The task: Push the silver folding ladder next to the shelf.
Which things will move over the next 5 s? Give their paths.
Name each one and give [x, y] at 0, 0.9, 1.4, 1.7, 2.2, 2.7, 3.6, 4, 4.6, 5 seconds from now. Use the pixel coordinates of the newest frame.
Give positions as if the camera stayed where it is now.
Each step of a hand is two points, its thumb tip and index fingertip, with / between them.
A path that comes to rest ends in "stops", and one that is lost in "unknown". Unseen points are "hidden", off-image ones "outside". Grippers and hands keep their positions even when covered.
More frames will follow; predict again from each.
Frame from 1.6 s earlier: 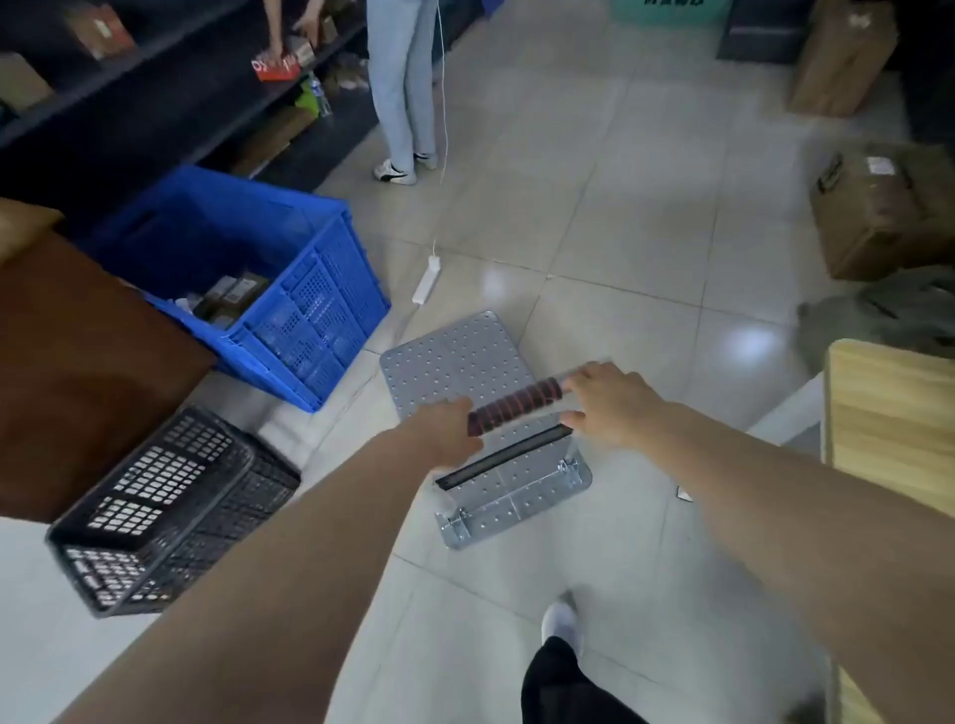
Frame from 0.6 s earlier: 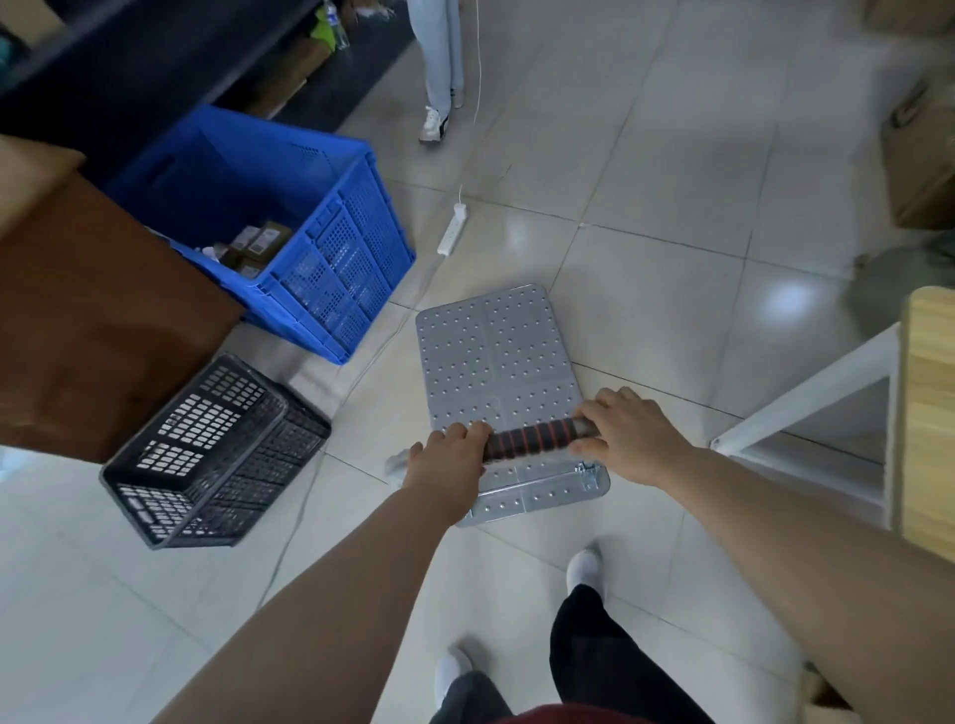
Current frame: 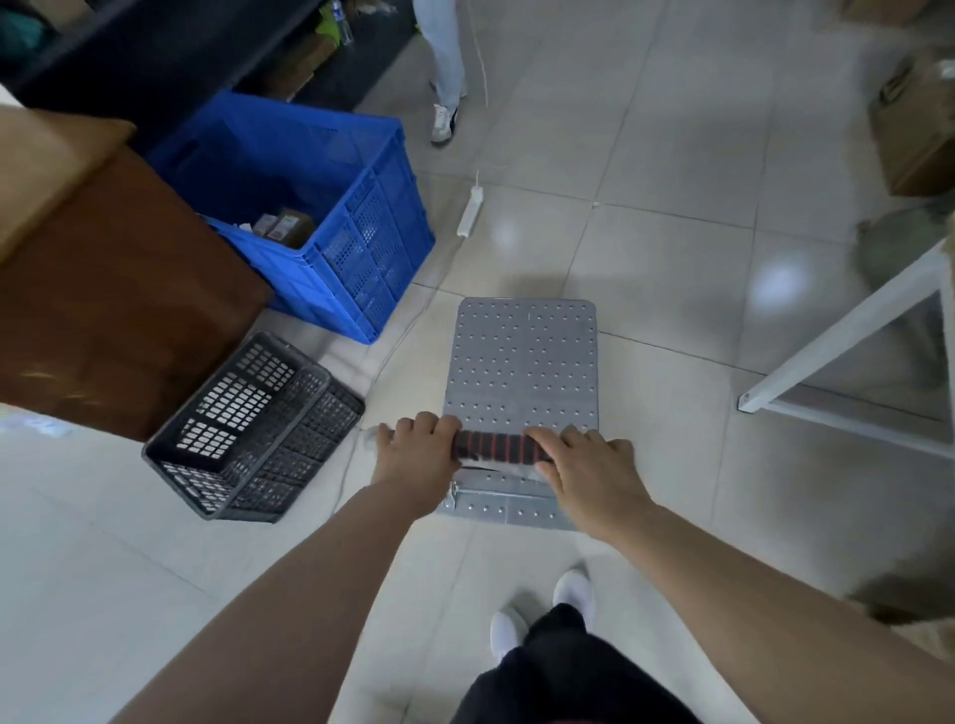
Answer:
silver folding platform cart: [521, 411] [432, 428] [447, 398] [472, 363] [469, 302] [471, 210] [545, 90] [570, 42] outside outside
left hand: [455, 454]/[455, 421] [401, 452]/[412, 425] [418, 419]/[431, 392] [432, 377]/[444, 353] [430, 300]/[441, 284] [444, 206]/[459, 190] [525, 88]/[537, 77] [563, 37]/[570, 31] outside outside
right hand: [542, 459]/[531, 431] [480, 475]/[477, 439] [498, 434]/[492, 398] [510, 387]/[500, 360] [499, 308]/[494, 286] [502, 215]/[501, 200] [577, 94]/[577, 78] [608, 43]/[607, 30] [665, 11]/outside outside

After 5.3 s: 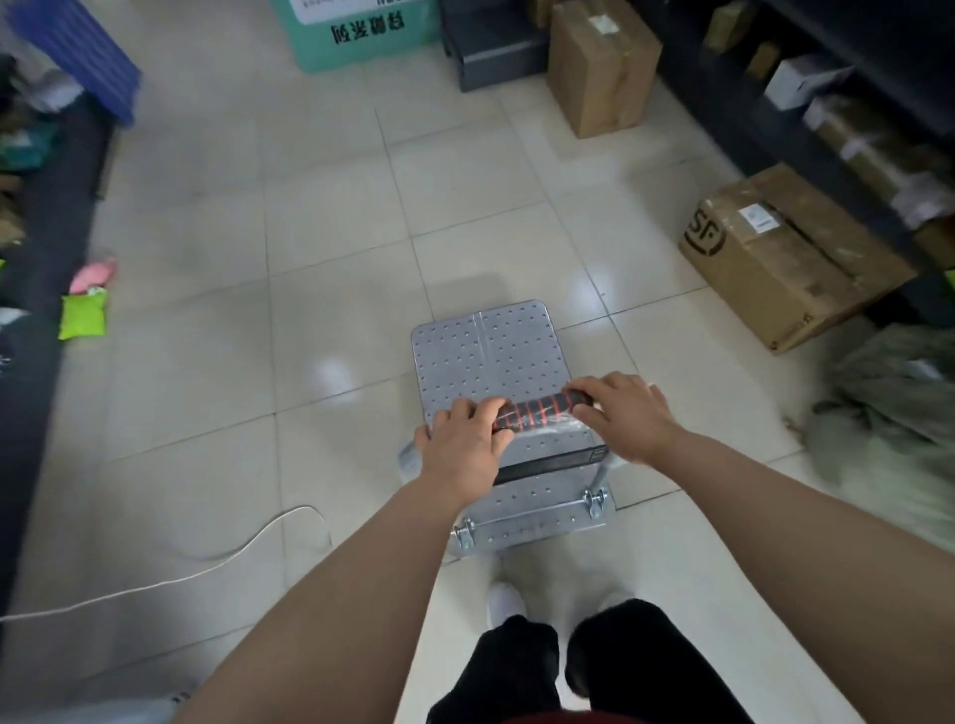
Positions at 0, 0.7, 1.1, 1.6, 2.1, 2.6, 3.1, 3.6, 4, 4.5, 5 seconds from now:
silver folding platform cart: [510, 418] [508, 215] [469, 154] [423, 84] [411, 22] outside outside outside outside outside outside
left hand: [504, 425]/[501, 399] [469, 235]/[464, 225] [460, 166]/[456, 160] [403, 101]/[401, 98] [381, 47]/[379, 44] outside outside outside outside outside outside
right hand: [574, 402]/[566, 385] [527, 221]/[517, 212] [509, 148]/[501, 144] [451, 87]/[445, 85] [422, 33]/[419, 33] outside outside outside outside outside outside

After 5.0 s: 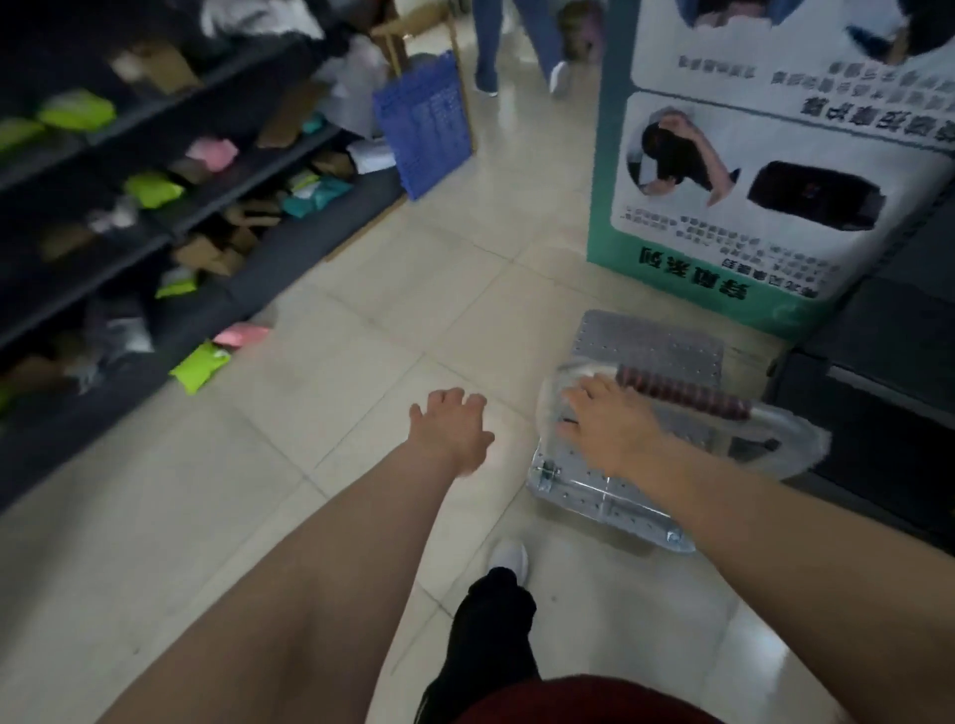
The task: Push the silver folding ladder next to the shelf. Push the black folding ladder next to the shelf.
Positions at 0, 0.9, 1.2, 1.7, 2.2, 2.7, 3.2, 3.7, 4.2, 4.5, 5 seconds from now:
left hand: [490, 429]/[478, 393] outside unknown
right hand: [560, 415]/[567, 386] outside outside unknown

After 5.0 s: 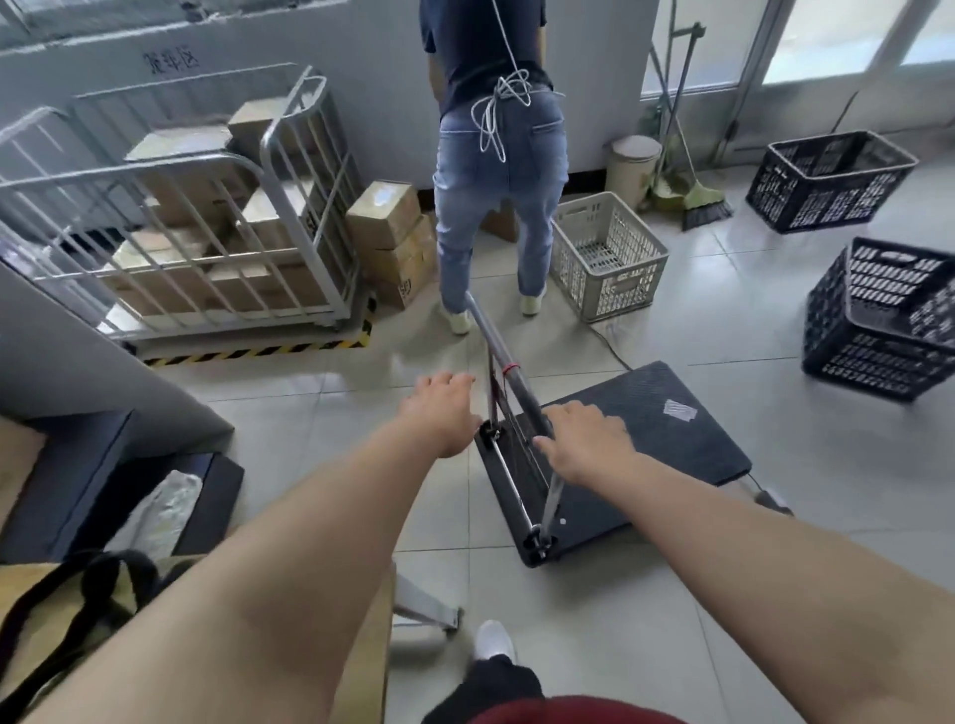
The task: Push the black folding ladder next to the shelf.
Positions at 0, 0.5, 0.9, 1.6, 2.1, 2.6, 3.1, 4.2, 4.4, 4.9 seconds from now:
black folding platform cart: [597, 455] [604, 443] [621, 432] [599, 442] [560, 472] [555, 526] [587, 536] [681, 681] [683, 716] outside
left hand: [477, 413]/[467, 371] [490, 347]/[500, 307] [522, 303]/[548, 294] [489, 301]/[503, 308] [431, 328]/[441, 339] [408, 384]/[420, 394] [474, 380]/[485, 390] [655, 490]/[664, 512] [681, 530]/[688, 557] [807, 670]/[808, 700]
right hand: [533, 434]/[547, 416] [545, 397]/[549, 369] [578, 372]/[564, 340] [513, 354]/[521, 338] [434, 392]/[453, 379] [391, 463]/[417, 447] [452, 457]/[481, 444] [593, 569]/[629, 570] [610, 612]/[648, 620] outside

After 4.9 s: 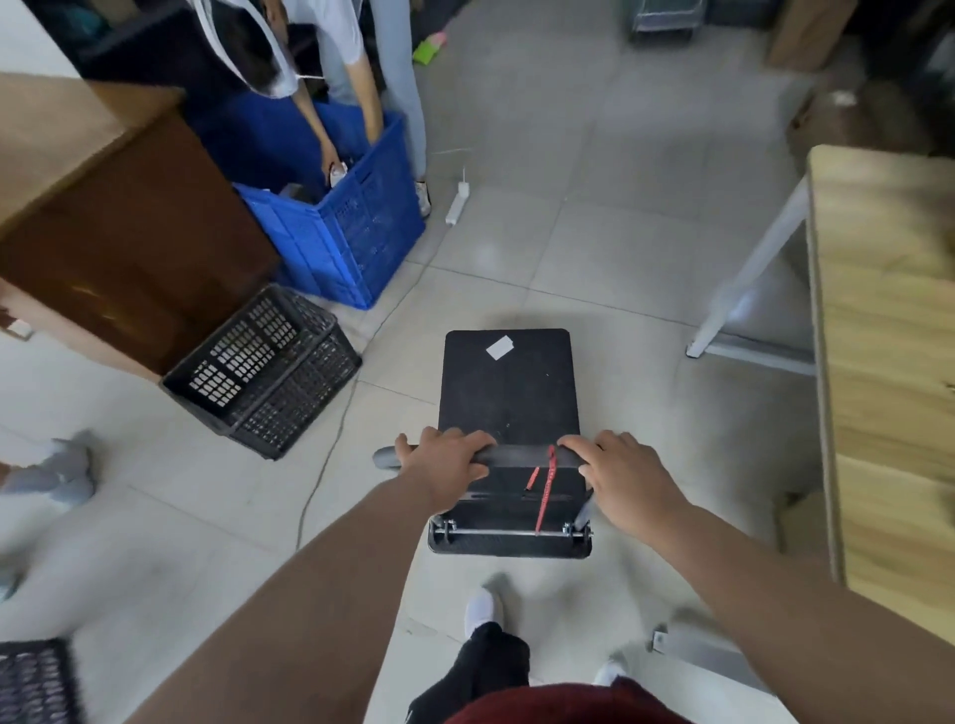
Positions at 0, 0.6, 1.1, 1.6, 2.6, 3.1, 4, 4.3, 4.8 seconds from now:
black folding platform cart: [510, 437] [520, 332] [547, 244] [533, 177] [599, 67] [614, 32] outside outside outside
left hand: [482, 458]/[491, 445] [481, 336]/[494, 330] [514, 251]/[523, 242] [508, 182]/[522, 177] [565, 64]/[576, 64] [595, 28]/[604, 30] outside outside outside
right hand: [584, 459]/[563, 433] [573, 345]/[560, 324] [590, 257]/[579, 241] [579, 191]/[568, 178] [621, 77]/[614, 67] [648, 39]/[643, 31] outside outside outside

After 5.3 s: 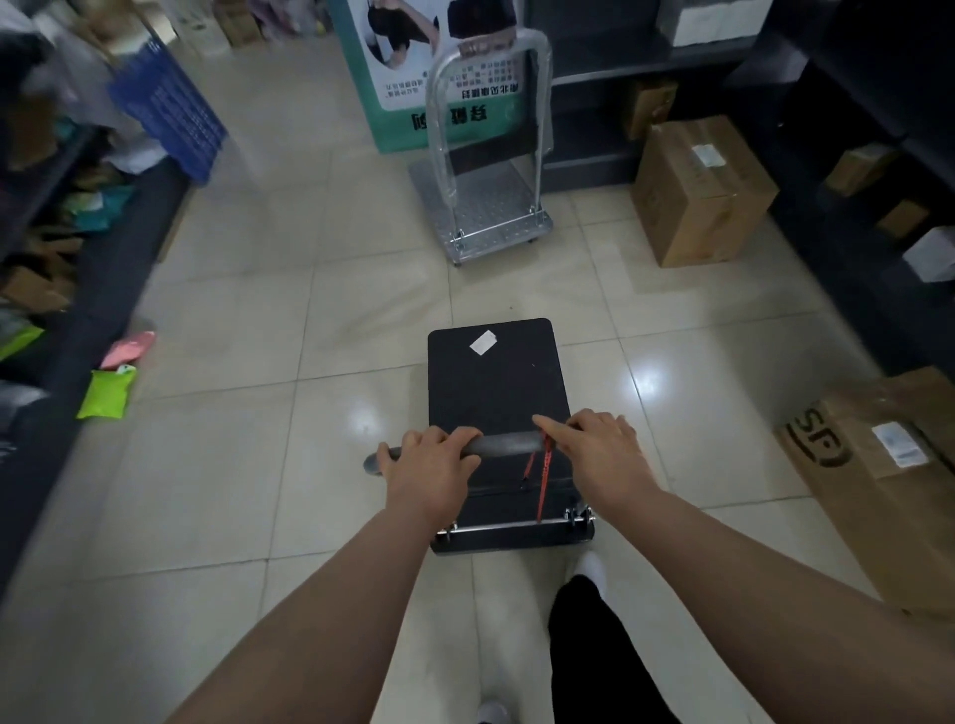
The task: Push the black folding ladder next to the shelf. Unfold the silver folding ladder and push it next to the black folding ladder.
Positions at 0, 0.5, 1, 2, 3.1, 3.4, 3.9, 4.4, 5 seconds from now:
silver folding platform cart: [485, 176] [485, 176] [485, 176] [485, 176] [485, 176] [485, 176] [463, 4] [458, 17] [476, 25]
black folding platform cart: [503, 431] [475, 323] [427, 254] [434, 382] stops
left hand: [467, 450]/[474, 434] [450, 340]/[452, 330] [415, 265]/[414, 262] [486, 162]/[479, 181] [490, 49]/[476, 54] [478, 20]/[464, 25] [444, 2]/outside [443, 35]/[441, 32] [450, 40]/[451, 36]
right hand: [580, 446]/[539, 406] [530, 312]/[496, 304] [479, 242]/[454, 237] [550, 160]/[546, 162] [542, 41]/[541, 49] [524, 5]/[523, 13] outside [488, 15]/[490, 16] [498, 19]/[499, 20]

